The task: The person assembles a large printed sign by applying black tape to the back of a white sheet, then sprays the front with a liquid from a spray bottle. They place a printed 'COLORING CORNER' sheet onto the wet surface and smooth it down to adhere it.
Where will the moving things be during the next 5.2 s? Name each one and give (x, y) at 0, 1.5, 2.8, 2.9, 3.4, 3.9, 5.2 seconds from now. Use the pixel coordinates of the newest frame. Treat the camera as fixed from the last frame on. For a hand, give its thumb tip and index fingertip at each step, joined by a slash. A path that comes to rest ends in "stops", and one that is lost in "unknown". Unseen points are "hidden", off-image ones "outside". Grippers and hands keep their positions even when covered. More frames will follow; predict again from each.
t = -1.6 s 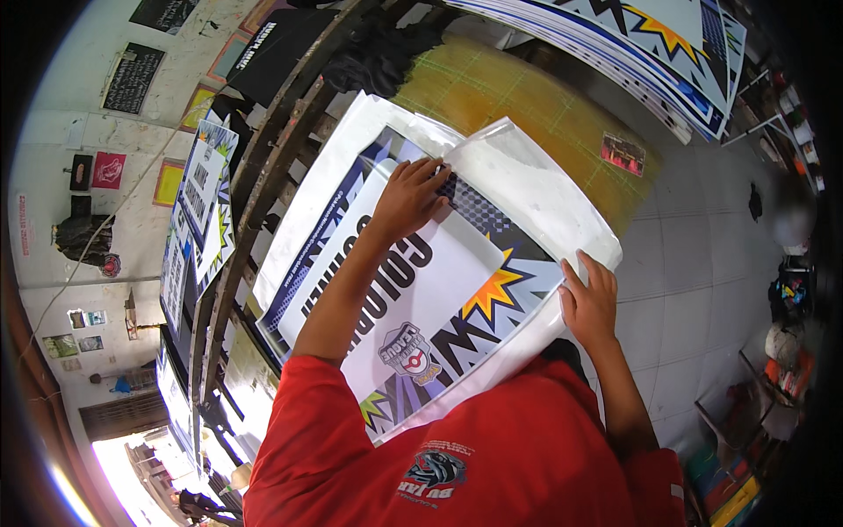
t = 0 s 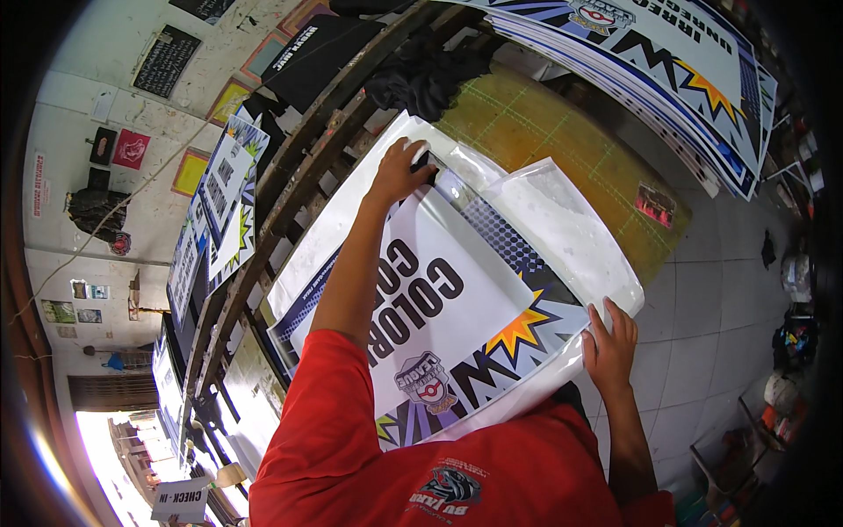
printed COLORING CORNER sheet: (415, 310) (409, 330) stops
small red scraper card: (655, 204) (435, 144) (456, 144) (429, 131) (463, 183) (557, 284) (505, 205)
left hand: (429, 166)/(423, 142) (497, 395)/(457, 390) (502, 390)/(453, 393) (503, 390)/(453, 392) (503, 388)/(453, 391) stops
right hand: (588, 336)/(594, 308) (444, 137)/(438, 139) (460, 138)/(453, 145) (442, 129)/(434, 133) (471, 170)/(462, 180) (567, 269)/(556, 269) (518, 201)/(507, 197)

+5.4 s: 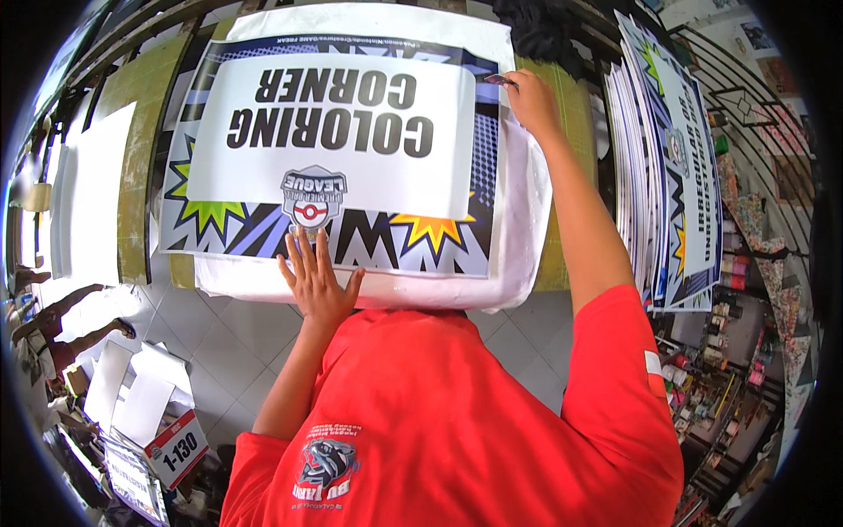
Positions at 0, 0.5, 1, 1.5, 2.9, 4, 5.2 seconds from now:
small red scraper card: (498, 80) (478, 84) (469, 165) (474, 74) (477, 88) (476, 206) (479, 221)
right hand: (508, 85)/(504, 77) (489, 85)/(479, 83) (487, 168)/(477, 168) (469, 74)/(482, 79) (492, 91)/(482, 89) (488, 214)/(479, 203) (476, 219)/(485, 219)

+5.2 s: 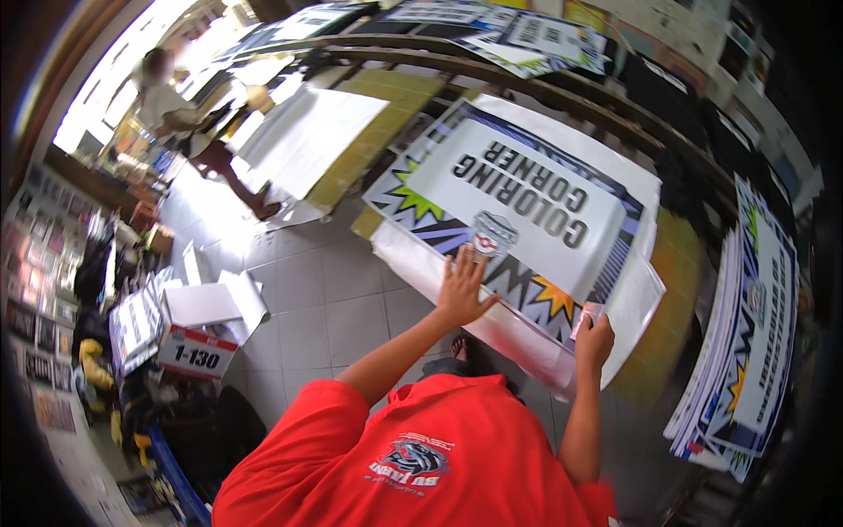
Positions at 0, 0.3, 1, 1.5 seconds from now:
left hand: (498, 295)/(483, 252) (499, 295)/(485, 252) (422, 217)/(409, 184) (378, 193)/(373, 188)
right hand: (587, 313)/(594, 320) (589, 313)/(587, 321) (602, 313)/(605, 324) (596, 298)/(601, 311)

